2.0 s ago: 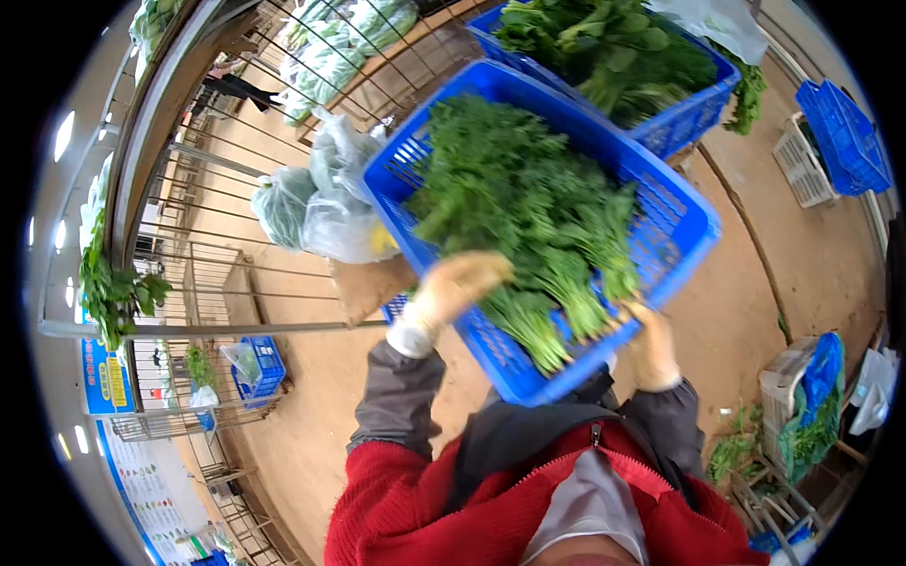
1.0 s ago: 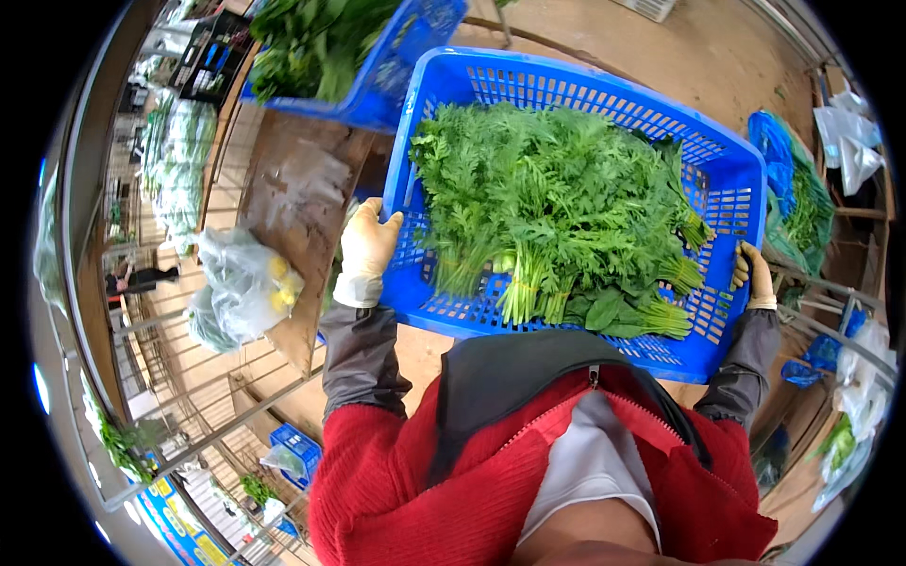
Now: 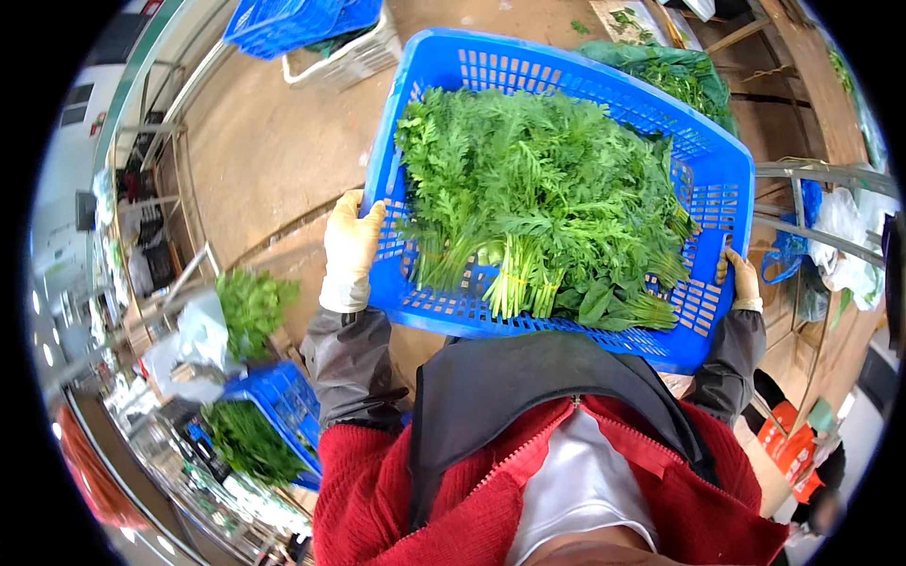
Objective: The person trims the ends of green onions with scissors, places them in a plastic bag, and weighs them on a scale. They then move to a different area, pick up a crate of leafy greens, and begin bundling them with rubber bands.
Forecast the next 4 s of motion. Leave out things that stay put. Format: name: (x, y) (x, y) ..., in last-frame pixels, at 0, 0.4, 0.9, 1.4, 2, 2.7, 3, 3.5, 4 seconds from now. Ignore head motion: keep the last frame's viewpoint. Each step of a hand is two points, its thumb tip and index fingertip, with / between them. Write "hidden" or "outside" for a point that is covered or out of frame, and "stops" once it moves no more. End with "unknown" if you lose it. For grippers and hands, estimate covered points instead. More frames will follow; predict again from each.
blue plastic crate of leafy greens: (555, 201) (554, 197) (565, 213) (572, 178) (657, 131) (631, 169) (654, 127) (684, 104) (684, 104)
banded bunch of leafy greens: (456, 219) (456, 219) (456, 219) (456, 219) (456, 219) (456, 219) (456, 219) (456, 219) (646, 96)
left hand: (378, 206)/(369, 200) (382, 204)/(374, 201) (411, 171)/(403, 165) (436, 75)/(434, 74) outside outside outside/(651, 5) outside (557, 5)/(574, 10)
right hand: (729, 249)/(723, 255) (721, 253)/(715, 257) (710, 278)/(706, 279) (710, 280)/(707, 284) (723, 295)/(719, 295) (702, 278)/(696, 280) (698, 272)/(692, 275) (726, 69)/(736, 72) (648, 16)/(649, 19)

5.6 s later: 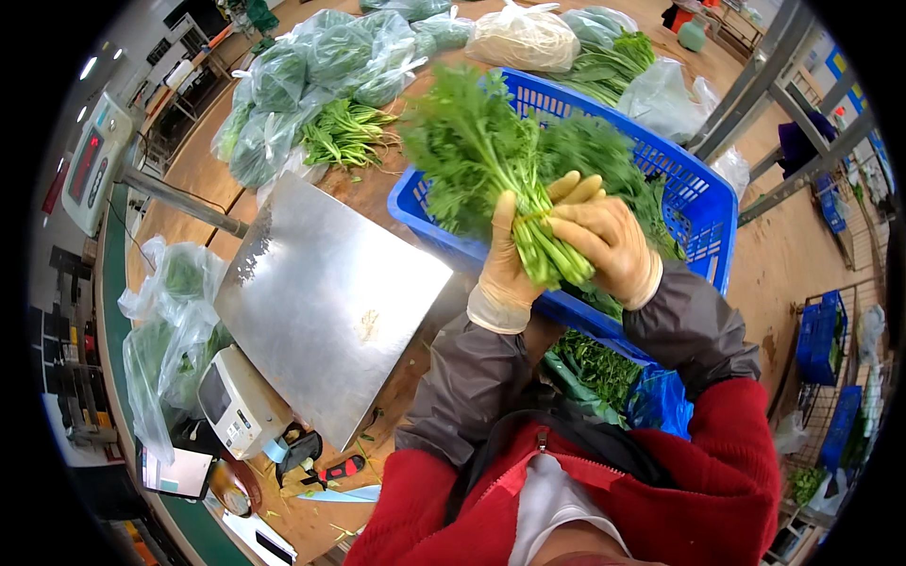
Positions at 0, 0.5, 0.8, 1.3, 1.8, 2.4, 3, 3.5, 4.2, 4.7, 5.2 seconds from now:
banded bunch of leafy greens: (493, 170) (386, 201) (370, 257) (387, 285) (390, 289) (388, 289) (384, 289) (391, 288) (380, 291) (384, 280) (389, 276)
left hand: (495, 194)/(556, 178) (464, 243)/(479, 226) (411, 310)/(417, 293) (423, 348)/(432, 330) (433, 367)/(435, 332) (418, 375)/(429, 332) (414, 367)/(425, 335) (422, 368)/(434, 341) (424, 384)/(409, 374) (429, 378)/(404, 373) (441, 393)/(412, 374)
right hand: (574, 242)/(549, 215) (518, 278)/(520, 271) (468, 342)/(466, 329) (421, 366)/(421, 325) (433, 339)/(418, 331) (434, 354)/(422, 344) (436, 377)/(432, 368) (441, 364)/(439, 349) (403, 369)/(397, 346) (449, 448)/(443, 442) (415, 427)/(403, 412)

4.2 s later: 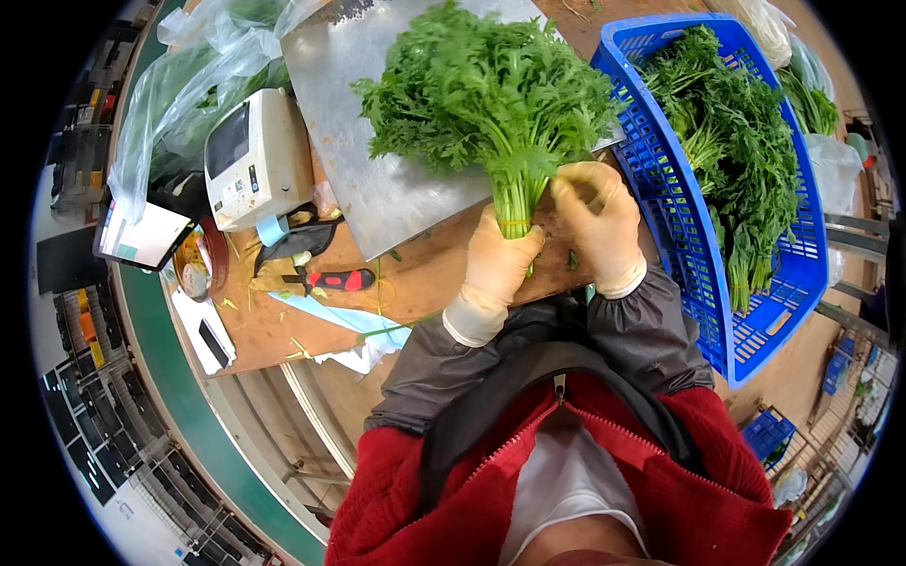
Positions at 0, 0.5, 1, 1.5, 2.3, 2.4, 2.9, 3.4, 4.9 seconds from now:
banded bunch of leafy greens: (503, 120) (504, 117) (520, 116) (448, 141) (442, 142) (438, 144) (436, 138) (440, 145) (437, 137)
left hand: (539, 227)/(522, 208) (545, 225)/(513, 205) (562, 246)/(539, 208) (519, 239)/(503, 207) (527, 229)/(515, 195) (526, 232)/(515, 197) (530, 228)/(513, 200) (527, 235)/(516, 204) (511, 244)/(510, 219)
right hand: (545, 195)/(553, 168) (561, 309)/(554, 299) (541, 264)/(531, 240) (497, 179)/(504, 167) (491, 195)/(498, 186) (493, 208)/(493, 193) (477, 185)/(489, 155) (512, 200)/(502, 186) (500, 186)/(499, 170)

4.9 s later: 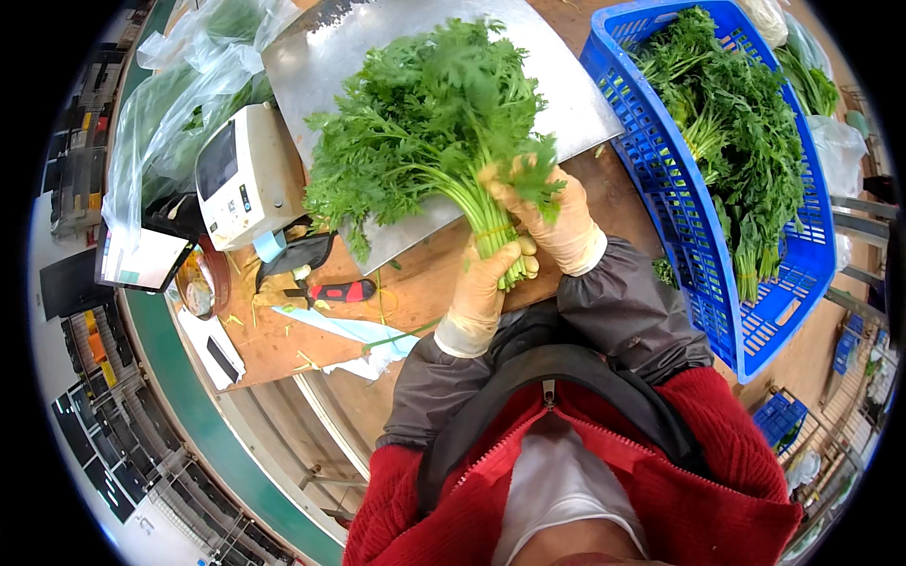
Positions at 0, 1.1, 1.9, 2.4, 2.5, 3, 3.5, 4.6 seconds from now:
banded bunch of leafy greens: (436, 149) (435, 150) (443, 150) (442, 148) (441, 149) (442, 142) (451, 137) (457, 144)
left hand: (512, 246)/(511, 222) (501, 251)/(508, 221) (513, 249)/(511, 223) (509, 250)/(509, 226) (508, 251)/(510, 226) (488, 256)/(503, 224) (522, 253)/(526, 243) (531, 273)/(520, 246)
right hand: (497, 191)/(496, 176) (579, 128)/(568, 120) (563, 159)/(554, 156) (511, 188)/(497, 162) (514, 193)/(501, 168) (702, 201)/(717, 171) (476, 224)/(488, 168) (487, 229)/(475, 218)

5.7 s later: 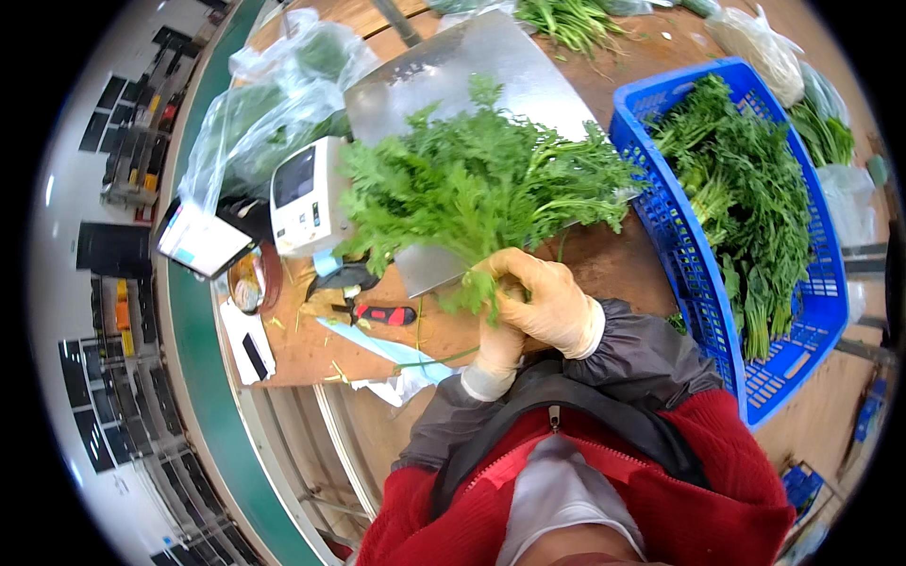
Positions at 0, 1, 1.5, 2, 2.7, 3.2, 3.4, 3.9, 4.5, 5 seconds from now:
banded bunch of leafy greens: (478, 195) (383, 75) (433, 141) stops
banded bunch of leafy greens: (691, 120) (691, 120) (700, 129) (707, 74) (554, 155) (552, 156) (550, 157) (551, 153) (545, 155) (549, 161)
left hand: (538, 292)/(514, 266) (451, 136)/(450, 137) (451, 249)/(460, 238) (604, 224)/(614, 196) (588, 248)/(603, 250) (578, 256)/(591, 246) (571, 260)/(586, 247) (578, 256)/(585, 246) (573, 257)/(582, 254) (573, 273)/(577, 260)
right hand: (487, 296)/(487, 275) (689, 156)/(681, 156) (669, 129)/(663, 135) (727, 170)/(696, 148) (608, 221)/(601, 219) (608, 216)/(600, 223) (603, 226)/(597, 235) (573, 227)/(573, 202) (566, 200)/(570, 185) (571, 285)/(563, 271)

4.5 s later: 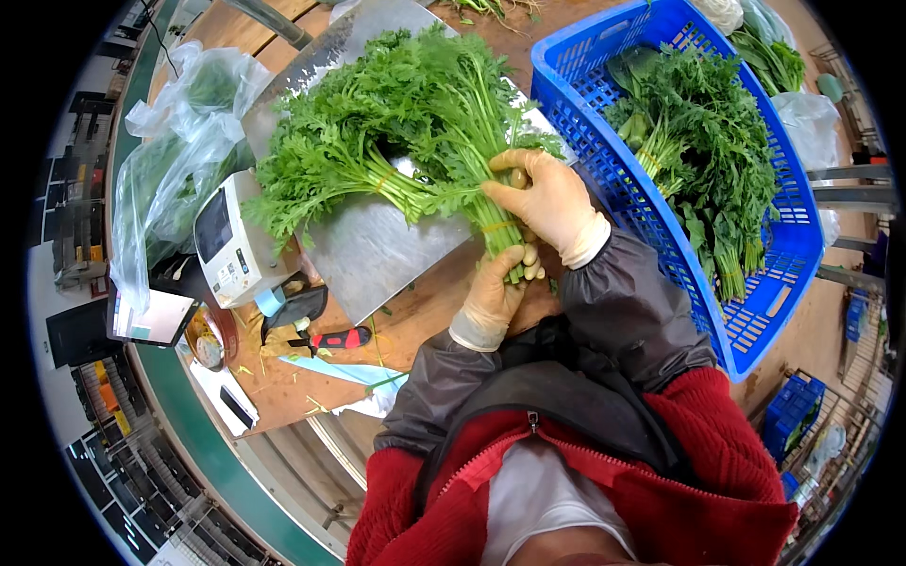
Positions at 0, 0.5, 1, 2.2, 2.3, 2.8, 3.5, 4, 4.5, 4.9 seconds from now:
banded bunch of leafy greens: (464, 141) (470, 147) (466, 146) (485, 142) (491, 134) (498, 142) (518, 127) (507, 127) (346, 86) (359, 86)
left hand: (517, 249)/(527, 241) (521, 264)/(523, 247) (512, 251)/(523, 238) (544, 249)/(527, 228) (548, 248)/(525, 224) (548, 258)/(560, 233) (556, 249)/(547, 235) (540, 256)/(542, 239) (435, 152)/(463, 153) (514, 266)/(539, 250)
right hand: (497, 189)/(499, 169) (520, 285)/(509, 269) (491, 179)/(490, 156) (516, 228)/(523, 191) (511, 222)/(519, 184) (559, 249)/(542, 231) (540, 236)/(541, 194) (575, 289)/(563, 274) (680, 195)/(666, 206) (642, 154)/(651, 185)

